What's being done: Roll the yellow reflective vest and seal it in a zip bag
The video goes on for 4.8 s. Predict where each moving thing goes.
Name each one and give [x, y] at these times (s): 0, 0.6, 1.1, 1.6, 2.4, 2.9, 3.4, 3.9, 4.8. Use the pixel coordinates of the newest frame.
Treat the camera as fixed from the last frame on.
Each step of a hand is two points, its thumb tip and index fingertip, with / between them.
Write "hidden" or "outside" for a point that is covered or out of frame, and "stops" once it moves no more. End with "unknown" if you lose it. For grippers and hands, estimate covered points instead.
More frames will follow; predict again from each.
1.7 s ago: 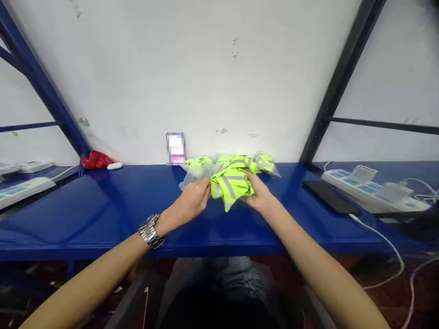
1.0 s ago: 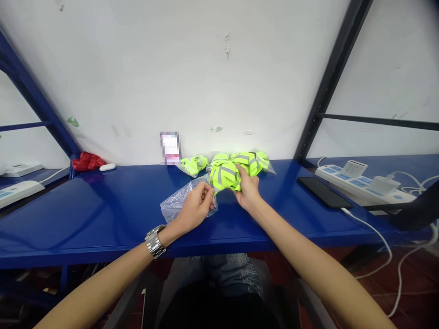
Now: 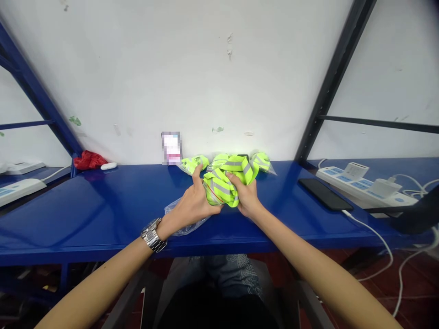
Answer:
yellow reflective vest: [227, 182] [232, 183] [233, 189] [233, 187] [232, 184] [235, 187] [234, 197] [237, 199] [234, 197]
clear plastic zip bag: [184, 214] [185, 206] [186, 204] [190, 202] [191, 204] [198, 214] [195, 206] [192, 206] [190, 203]
left hand: [222, 205]/[202, 164] [225, 207]/[220, 164] [222, 207]/[230, 172] [231, 201]/[238, 168] [229, 207]/[219, 159] [234, 217]/[226, 158] [229, 227]/[227, 162] [226, 228]/[238, 168] [226, 224]/[234, 170]
right hand: [228, 173]/[230, 165] [221, 183]/[218, 171] [227, 197]/[220, 177] [227, 193]/[225, 176] [225, 205]/[220, 188] [230, 213]/[221, 196] [230, 210]/[228, 199] unknown

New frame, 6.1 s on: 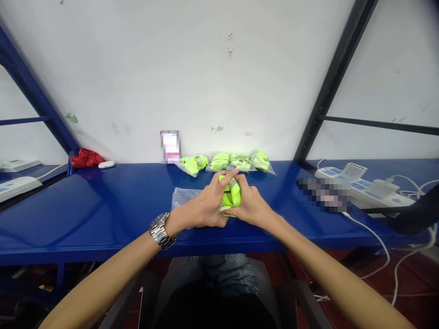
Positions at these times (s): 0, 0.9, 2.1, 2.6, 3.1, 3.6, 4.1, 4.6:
yellow reflective vest: [230, 195] [228, 197] [196, 193] [197, 193] [191, 194] [188, 193] [200, 199] [215, 194]
clear plastic zip bag: [187, 200] [190, 200] [194, 195] [195, 195] [191, 195] [188, 194] [199, 200] [215, 193]
left hand: [223, 217]/[239, 170] [232, 220]/[230, 160] [229, 214]/[241, 174] [229, 215]/[238, 175] [224, 202]/[243, 169] [228, 207]/[239, 168] [232, 197]/[226, 156] [224, 174]/[220, 169]
right hand: [224, 210]/[227, 182] [231, 205]/[223, 186] [219, 212]/[224, 215] [221, 195]/[223, 208] [219, 194]/[212, 190] [219, 198]/[217, 204] [228, 186]/[219, 184] [244, 173]/[235, 175]

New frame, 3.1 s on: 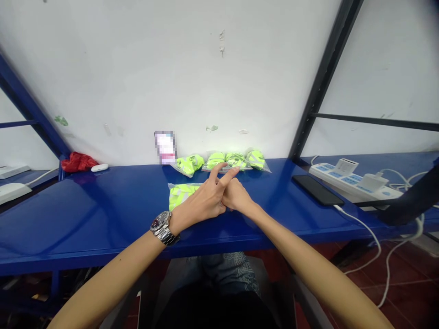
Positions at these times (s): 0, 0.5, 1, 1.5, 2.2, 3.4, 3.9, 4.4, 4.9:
yellow reflective vest: [187, 195] [183, 195] [195, 200] [210, 194] [209, 194] [217, 183] [219, 183] [217, 182] [216, 180]
clear plastic zip bag: [187, 196] [183, 195] [194, 201] [210, 193] [209, 192] [217, 183] [219, 183] [217, 182] [216, 180]
left hand: [220, 202]/[237, 168] [224, 206]/[233, 167] [227, 197]/[220, 155] [218, 174]/[215, 169] [203, 165]/[194, 172] [201, 190]/[204, 196] [212, 184]/[210, 188] [218, 167]/[212, 171] [208, 168]/[207, 172]
right hand: [215, 194]/[208, 191] [215, 198]/[213, 204] [224, 186]/[214, 184] [238, 172]/[230, 174] [227, 173]/[231, 171] [236, 188]/[233, 194] [230, 183]/[223, 180] [230, 166]/[227, 170] [224, 164]/[221, 163]

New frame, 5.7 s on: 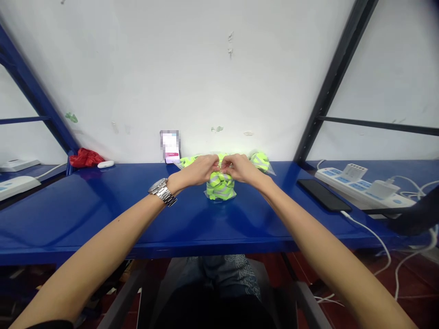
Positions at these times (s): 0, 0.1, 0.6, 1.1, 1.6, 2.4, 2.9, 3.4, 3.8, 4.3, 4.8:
yellow reflective vest: [221, 186] [221, 186] [221, 183] [223, 195] stops
left hand: [216, 168]/[215, 170] [216, 170]/[216, 172] [214, 165]/[213, 168] [223, 168]/[220, 169] [225, 170]/[221, 172] [224, 172]/[221, 176] stops
right hand: [225, 171]/[223, 172] [226, 172]/[224, 173] [227, 163]/[228, 162] [234, 165]/[231, 163] [233, 169]/[232, 170] [234, 171]/[234, 175] stops

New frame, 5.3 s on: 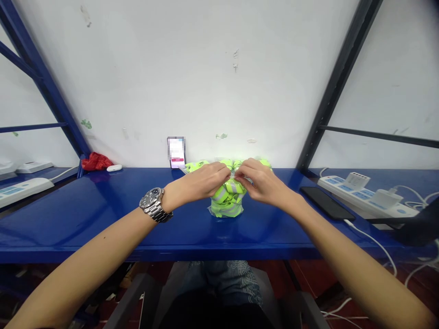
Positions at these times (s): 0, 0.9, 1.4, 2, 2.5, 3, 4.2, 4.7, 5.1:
left hand: [226, 179]/[225, 184] [239, 178]/[236, 180] [246, 177]/[243, 181] [246, 178]/[243, 181] [244, 178]/[241, 181] [244, 178]/[241, 180] [244, 178]/[241, 181] [244, 176]/[238, 180] [238, 176]/[231, 180]
right hand: [239, 177]/[239, 183] [247, 180]/[246, 179] [250, 179]/[249, 182] [251, 180]/[251, 183] [250, 180]/[249, 182] [250, 181]/[249, 183] [248, 182]/[248, 183] [245, 173]/[249, 179] [247, 174]/[248, 178]

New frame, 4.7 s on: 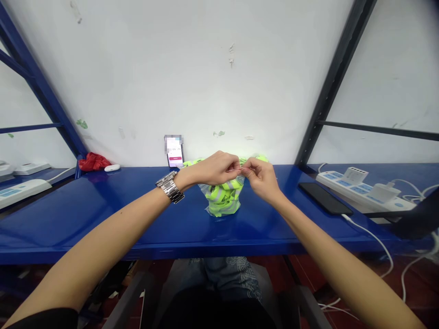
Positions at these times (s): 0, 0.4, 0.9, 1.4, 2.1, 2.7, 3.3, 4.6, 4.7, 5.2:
left hand: [240, 172]/[234, 176] [234, 173]/[227, 177] [226, 175]/[221, 179] [226, 174]/[215, 179] [214, 179]/[206, 183] [210, 176]/[205, 179] [210, 177]/[204, 181] [217, 178]/[212, 181] stops
right hand: [241, 169]/[245, 175] [244, 171]/[245, 175] [244, 169]/[244, 173] [247, 167]/[245, 171] stops

